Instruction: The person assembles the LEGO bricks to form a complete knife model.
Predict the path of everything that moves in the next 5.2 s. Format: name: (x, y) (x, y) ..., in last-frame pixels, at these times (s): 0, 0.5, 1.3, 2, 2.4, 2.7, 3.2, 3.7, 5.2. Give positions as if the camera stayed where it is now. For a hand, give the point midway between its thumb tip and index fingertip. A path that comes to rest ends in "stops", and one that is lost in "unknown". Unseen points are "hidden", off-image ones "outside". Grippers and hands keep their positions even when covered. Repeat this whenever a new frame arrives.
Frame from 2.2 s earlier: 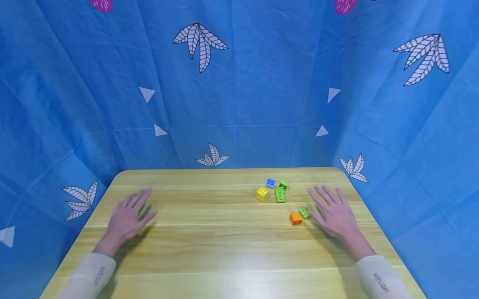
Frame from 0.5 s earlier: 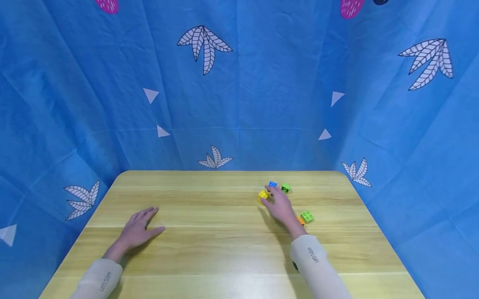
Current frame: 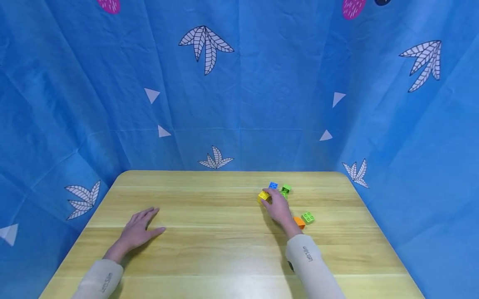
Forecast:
yellow square brick: (263, 197) (263, 197) (244, 206) (225, 229) (221, 238) (219, 240) stops
right hand: (264, 194) (265, 194) (245, 205) (226, 227) (222, 235) (221, 239) stops

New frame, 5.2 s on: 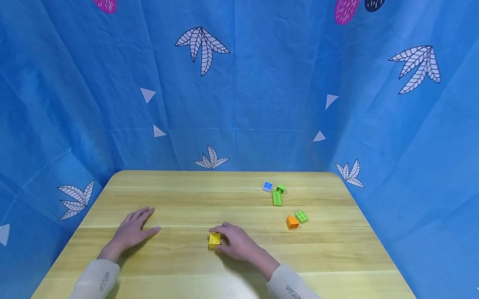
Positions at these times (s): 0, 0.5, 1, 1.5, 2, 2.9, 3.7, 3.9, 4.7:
long green brick: (277, 199) (277, 199) (277, 199) (277, 199) (277, 199) (276, 198) (277, 198) (277, 196) (268, 193)
left hand: (161, 217) (168, 217) (199, 225) (212, 234) (217, 238) stops
right hand: (215, 239) (218, 235) (235, 218) (262, 196) (282, 194) (280, 196) (281, 196) (282, 195) (274, 194)

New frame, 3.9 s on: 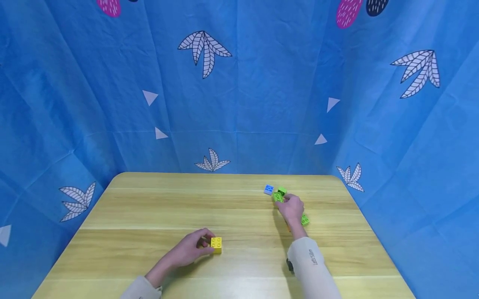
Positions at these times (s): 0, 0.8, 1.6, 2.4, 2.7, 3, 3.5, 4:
long green brick: (278, 199) (270, 196) (264, 196) (262, 199) (259, 201) (257, 203) (249, 206) (244, 213)
right hand: (283, 198) (275, 196) (268, 195) (267, 194) (263, 196) (260, 198) (254, 204) (249, 212)

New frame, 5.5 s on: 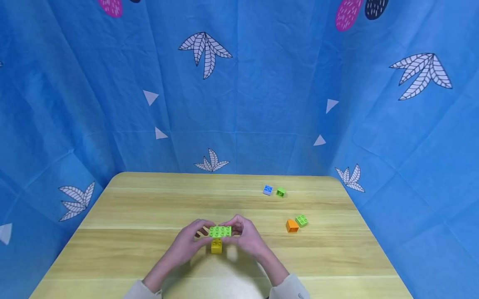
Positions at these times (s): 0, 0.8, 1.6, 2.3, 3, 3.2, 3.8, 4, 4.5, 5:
long green brick: (220, 232) (217, 239) (217, 241) (217, 241) (218, 240) stops
left hand: (217, 231) (214, 240) (217, 239) (218, 240) (217, 241) (218, 241) (218, 241) stops
right hand: (225, 232) (222, 239) (223, 242) stops

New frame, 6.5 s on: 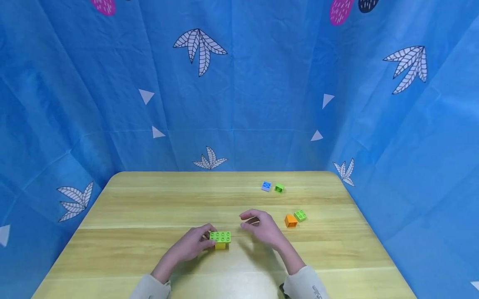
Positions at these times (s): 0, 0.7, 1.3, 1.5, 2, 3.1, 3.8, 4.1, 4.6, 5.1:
green square brick: (300, 215) (300, 215) (300, 215) (299, 216) (300, 215) (284, 206) (244, 218) (229, 225) (220, 232) (219, 235)
right hand: (243, 220) (285, 203) (305, 206) (304, 209) (301, 212) (286, 204) (246, 215) (232, 222) (223, 229) (222, 231)

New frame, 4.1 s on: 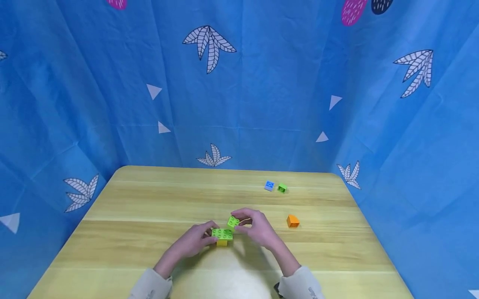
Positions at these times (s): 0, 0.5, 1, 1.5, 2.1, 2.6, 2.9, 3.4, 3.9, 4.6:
green square brick: (234, 223) (224, 229) (223, 231) stops
right hand: (235, 220) (226, 226) (225, 228) stops

